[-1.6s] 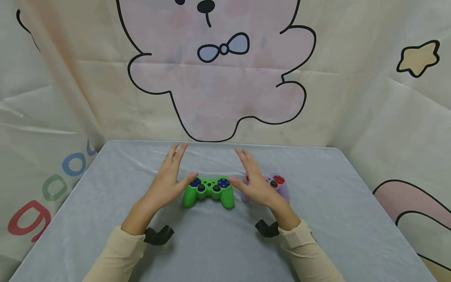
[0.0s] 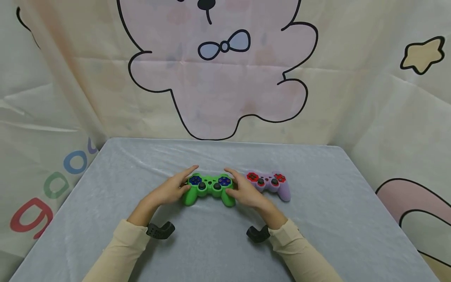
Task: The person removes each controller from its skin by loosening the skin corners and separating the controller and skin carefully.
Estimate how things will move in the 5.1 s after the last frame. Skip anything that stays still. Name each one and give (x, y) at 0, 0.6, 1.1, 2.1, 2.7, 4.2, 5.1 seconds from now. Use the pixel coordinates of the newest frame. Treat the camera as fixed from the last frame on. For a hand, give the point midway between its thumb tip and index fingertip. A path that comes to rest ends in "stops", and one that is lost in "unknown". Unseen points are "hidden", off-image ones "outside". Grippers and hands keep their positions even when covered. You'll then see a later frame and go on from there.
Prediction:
blue controller in green skin: (209, 187) (209, 189) (210, 192) (208, 198) (208, 198) (210, 198) (210, 193)
left hand: (196, 176) (194, 177) (197, 175) (202, 185) (201, 187) (198, 191) (190, 191)
right hand: (228, 180) (227, 181) (226, 186) (224, 196) (223, 197) (226, 199) (226, 192)

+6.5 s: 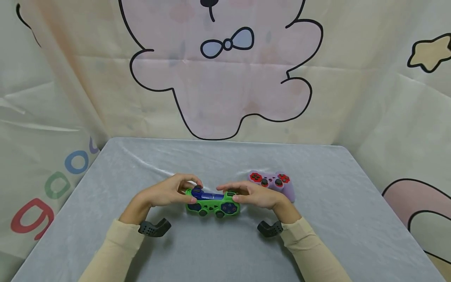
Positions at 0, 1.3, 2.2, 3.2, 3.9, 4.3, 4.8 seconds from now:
blue controller in green skin: (212, 203) (213, 209) (215, 197) (213, 193) (212, 189) stops
left hand: (202, 195) (202, 203) (204, 190) (202, 186) (200, 180) (201, 179) (201, 175)
right hand: (227, 195) (234, 210) (238, 193) (240, 192) (235, 184) (237, 186) (231, 184)

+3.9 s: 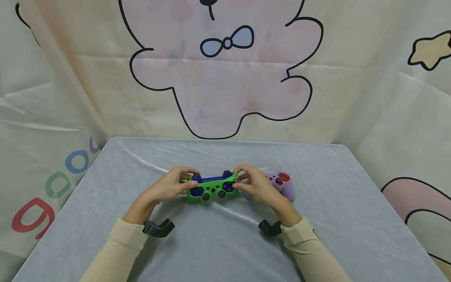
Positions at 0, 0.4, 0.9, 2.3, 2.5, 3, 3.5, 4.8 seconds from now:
left hand: (201, 179) (202, 178) (201, 174) (203, 181) (203, 180) (199, 179) (201, 180) (207, 189)

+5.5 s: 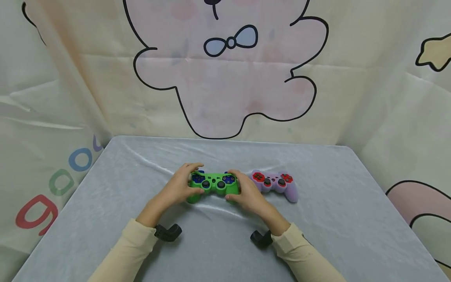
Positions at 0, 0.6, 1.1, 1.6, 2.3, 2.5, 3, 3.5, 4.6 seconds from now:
left hand: (206, 179) (200, 184) stops
right hand: (229, 185) (230, 184) (230, 183) (230, 182) (232, 179) (232, 181) (236, 180) (236, 176) (234, 185)

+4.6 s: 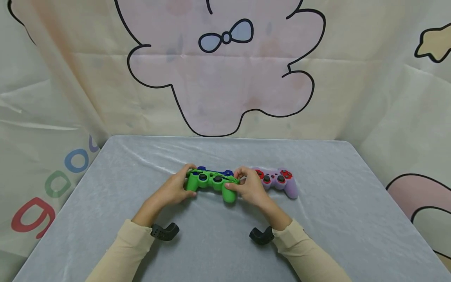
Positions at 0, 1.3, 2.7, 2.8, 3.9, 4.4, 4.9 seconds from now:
left hand: (199, 183) (215, 182) (195, 178) (194, 177) (194, 182) (194, 183) (193, 178)
right hand: (233, 183) (222, 185) (231, 176) stops

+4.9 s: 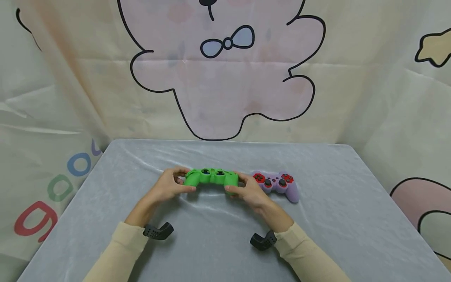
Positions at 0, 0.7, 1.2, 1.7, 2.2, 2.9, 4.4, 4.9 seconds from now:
left hand: (195, 182) (195, 187) (195, 188) (195, 189) (195, 182) (196, 184) (195, 174) (194, 172)

